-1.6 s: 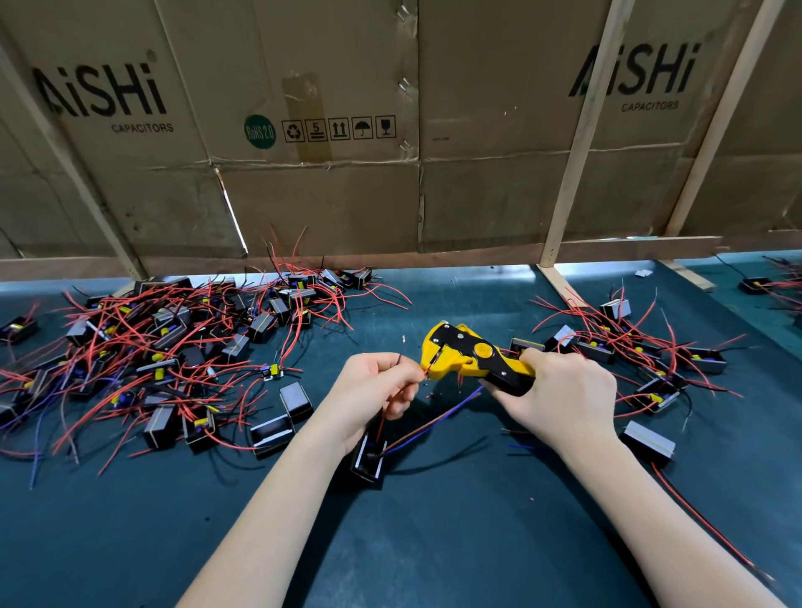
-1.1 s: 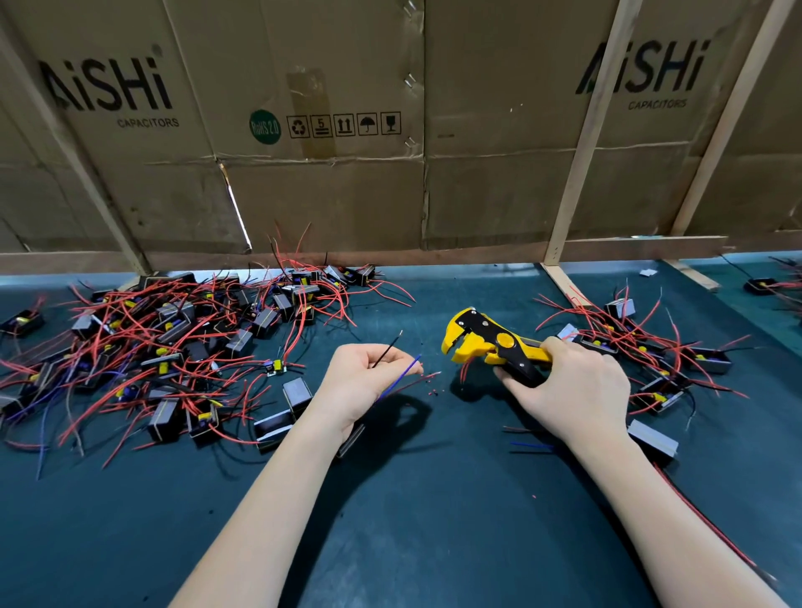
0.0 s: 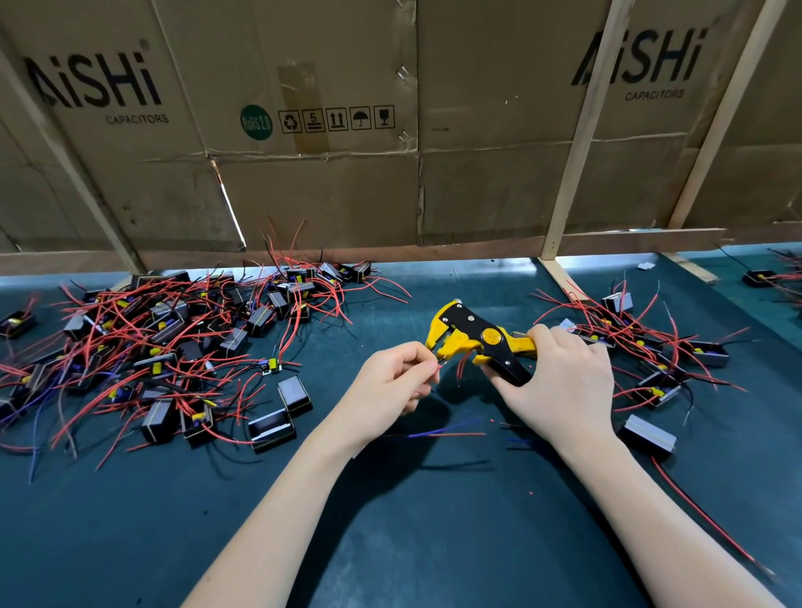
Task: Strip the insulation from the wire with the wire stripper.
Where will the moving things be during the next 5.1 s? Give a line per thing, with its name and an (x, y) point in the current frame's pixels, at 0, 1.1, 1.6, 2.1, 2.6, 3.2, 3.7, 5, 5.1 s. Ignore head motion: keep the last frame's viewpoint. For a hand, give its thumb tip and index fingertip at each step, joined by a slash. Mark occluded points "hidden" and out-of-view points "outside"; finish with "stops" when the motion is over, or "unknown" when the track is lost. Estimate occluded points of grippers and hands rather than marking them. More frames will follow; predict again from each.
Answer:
yellow and black wire stripper: (481, 338) (481, 337) (482, 337) (478, 344) (503, 333) (597, 284) (589, 288) (534, 305) (536, 305)
black module with red, black and blue wires: (399, 435) (405, 434) (406, 428) (399, 423) (395, 413) (444, 420) (529, 345) hidden hidden
left hand: (430, 363)/(431, 383) (422, 356)/(422, 370) (424, 355)/(423, 370) (420, 359)/(421, 374) (431, 365)/(428, 385) (449, 373)/(448, 377) (255, 333)/(254, 311) (383, 402)/(382, 384) (386, 385)/(377, 383)
right hand: (487, 367)/(532, 353) (492, 359)/(538, 352) (497, 357)/(538, 358) (488, 375)/(530, 368) (502, 359)/(551, 358) (568, 303)/(604, 335) (555, 310)/(583, 320) (515, 331)/(553, 327) (517, 332)/(556, 329)

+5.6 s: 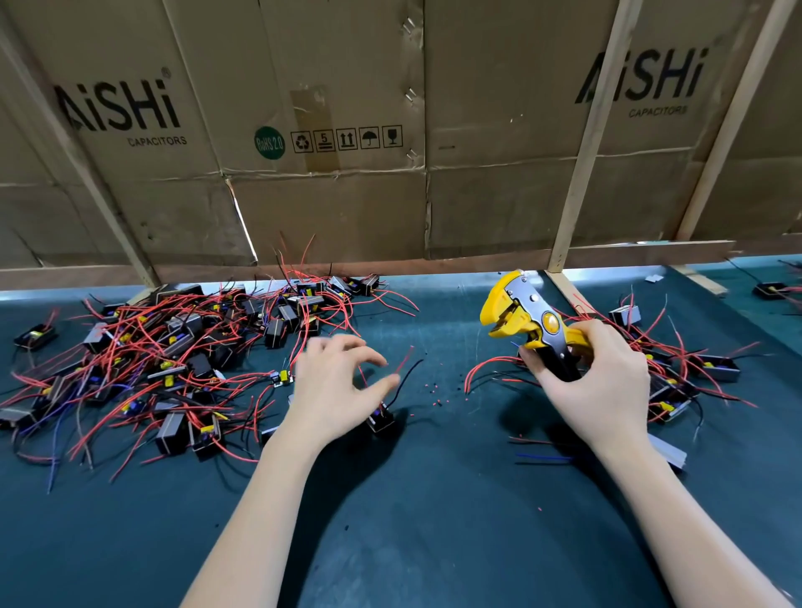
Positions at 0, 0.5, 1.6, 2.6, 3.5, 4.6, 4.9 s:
yellow and black wire stripper: (539, 323) (512, 334) (484, 353) (482, 357) (487, 365) (500, 350) (502, 349)
black module with red and black wires: (380, 419) (382, 426) (419, 459) (417, 461) (398, 464) (373, 462) (379, 472)
left hand: (394, 375)/(384, 366) (416, 371)/(417, 377) (434, 378)/(435, 389) (430, 385)/(431, 394) (425, 390)/(429, 402) (410, 353)/(413, 373) (397, 410)/(391, 389)
right hand: (523, 348)/(562, 347) (507, 360)/(542, 345) (497, 374)/(541, 365) (497, 383)/(536, 368) (497, 393)/(536, 376) (505, 379)/(549, 367) (508, 378)/(551, 364)

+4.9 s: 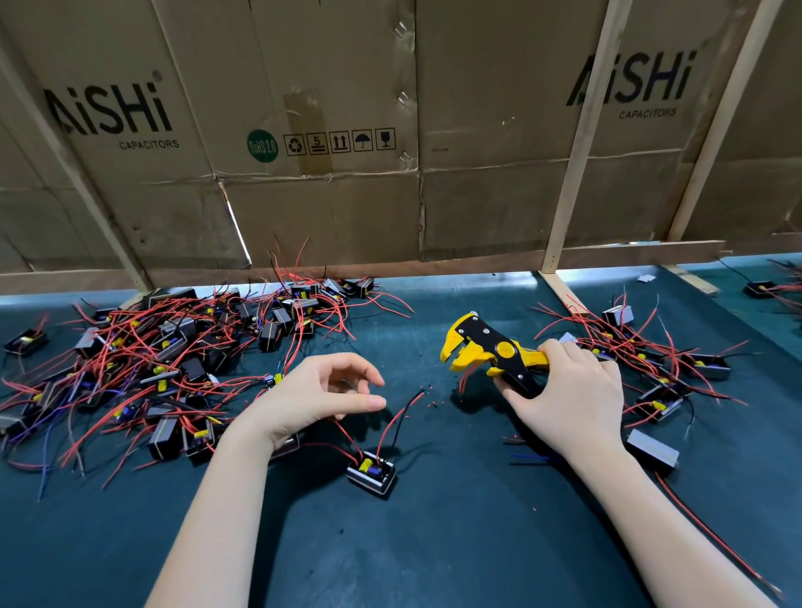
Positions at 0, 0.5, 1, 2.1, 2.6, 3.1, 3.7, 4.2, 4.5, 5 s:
yellow and black wire stripper: (495, 351) (490, 354) (471, 360) (471, 363) (493, 348) (517, 335) (519, 340) (560, 313) (600, 300) (479, 340)
black module with red and black wires: (372, 475) (380, 466) (382, 466) (388, 468) (392, 468) (414, 438) (410, 443) (486, 400) (534, 391) hidden
left hand: (389, 413)/(384, 392) (418, 393)/(417, 401) (411, 389)/(413, 406) (415, 388)/(417, 407) (414, 386)/(414, 400) (406, 353)/(413, 374) (387, 338)/(411, 356) (503, 443)/(473, 376) (408, 361)/(380, 307) (264, 357)/(266, 324)
right hand: (500, 380)/(543, 366) (498, 383)/(540, 367) (488, 391)/(526, 365) (481, 393)/(522, 389) (494, 380)/(540, 388) (507, 361)/(559, 380) (510, 365)/(560, 386) (542, 337)/(586, 364) (570, 320)/(600, 339) (452, 375)/(471, 393)

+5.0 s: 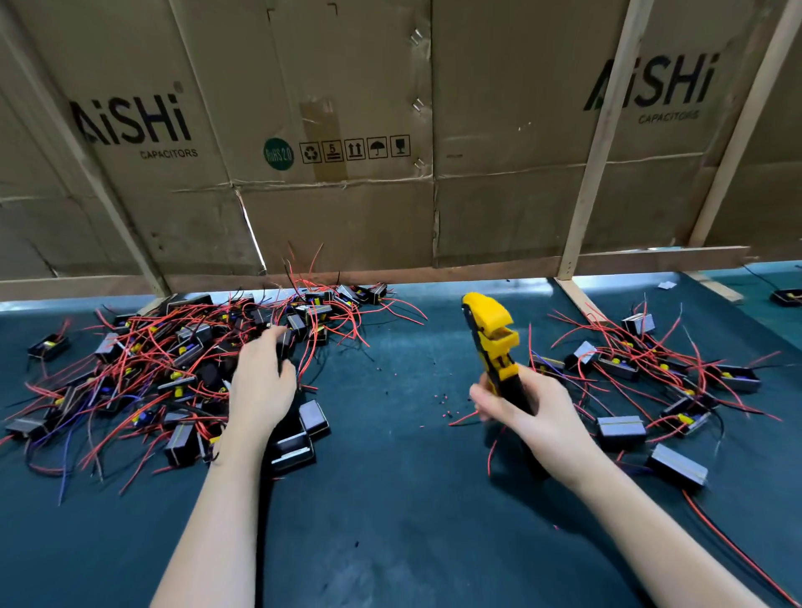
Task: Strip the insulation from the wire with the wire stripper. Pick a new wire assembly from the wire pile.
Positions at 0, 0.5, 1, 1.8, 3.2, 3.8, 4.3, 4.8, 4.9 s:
yellow and black wire stripper: (499, 353) (544, 344) (531, 352) (529, 350) (529, 350) (539, 347) (521, 355) (522, 357) (525, 351)
black module with two long red wires: hidden hidden hidden hidden (254, 346) (414, 432) (411, 465) (402, 457) (402, 457)
left hand: (281, 366)/(283, 333) (292, 367)/(283, 346) (296, 367)/(293, 349) (247, 372)/(235, 363) (281, 328)/(261, 325) (401, 462)/(427, 401) (435, 439)/(443, 421) (374, 404)/(380, 348) (379, 443)/(412, 395)
right hand: (471, 390)/(490, 408) (507, 379)/(521, 390) (500, 391)/(509, 395) (501, 390)/(512, 394) (501, 389)/(512, 393) (512, 375)/(507, 393) (494, 399)/(485, 386) (496, 390)/(519, 395) (504, 384)/(527, 387)

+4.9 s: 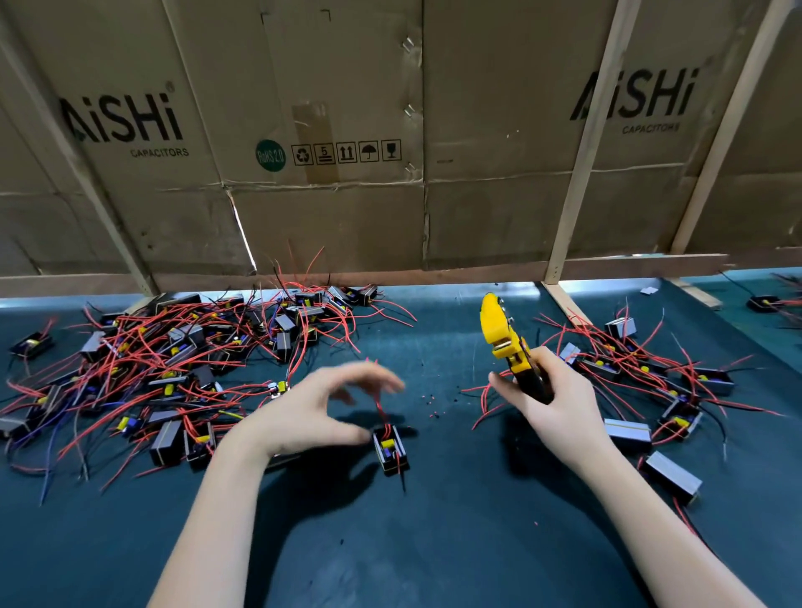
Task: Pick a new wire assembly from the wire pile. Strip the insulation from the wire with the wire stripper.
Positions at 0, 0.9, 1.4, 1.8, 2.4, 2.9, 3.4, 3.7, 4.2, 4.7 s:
yellow and black wire stripper: (511, 347) (493, 372) (495, 371) (492, 371) (478, 373) (476, 373) (480, 375) (480, 374) (477, 376) (503, 363)
black module with two long red wires: (390, 450) (411, 456) (414, 458) (413, 438) (424, 432) (426, 429) (428, 432) (427, 433) (424, 433) (419, 439)
left hand: (369, 437)/(401, 390) (430, 447)/(440, 448) (435, 440)/(435, 445) (426, 412)/(430, 419) (428, 401)/(427, 407) (426, 399)/(426, 409) (427, 405)/(431, 408) (426, 405)/(429, 411) (425, 406)/(427, 412) (419, 412)/(424, 414)
right hand: (491, 379)/(513, 382) (498, 400)/(534, 376) (500, 399)/(535, 372) (501, 399)/(539, 376) (498, 399)/(537, 384) (496, 398)/(536, 385) (496, 401)/(538, 390) (496, 400)/(537, 391) (494, 412)/(533, 412) (507, 393)/(551, 380)

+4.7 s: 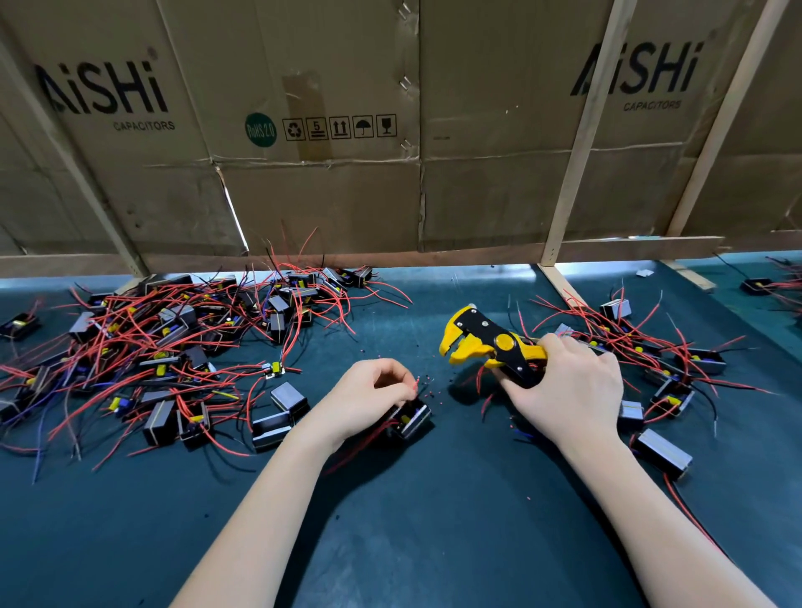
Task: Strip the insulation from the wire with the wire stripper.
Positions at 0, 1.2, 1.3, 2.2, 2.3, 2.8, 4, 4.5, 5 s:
yellow and black wire stripper: (494, 343) (481, 358) (480, 360) (479, 361) (480, 362) (473, 363) (469, 365) stops
left hand: (410, 393)/(414, 395) (428, 391)/(429, 390) (426, 390)/(429, 392) (408, 394)/(419, 402) (418, 390)/(422, 403) (423, 390)/(423, 396) stops
right hand: (497, 373)/(541, 361) (493, 389)/(532, 370) (491, 390)/(530, 369) (492, 390)/(530, 370) (493, 390)/(530, 370) (490, 395)/(524, 372) (491, 396)/(523, 376) (488, 396)/(521, 372) (486, 399)/(520, 384)

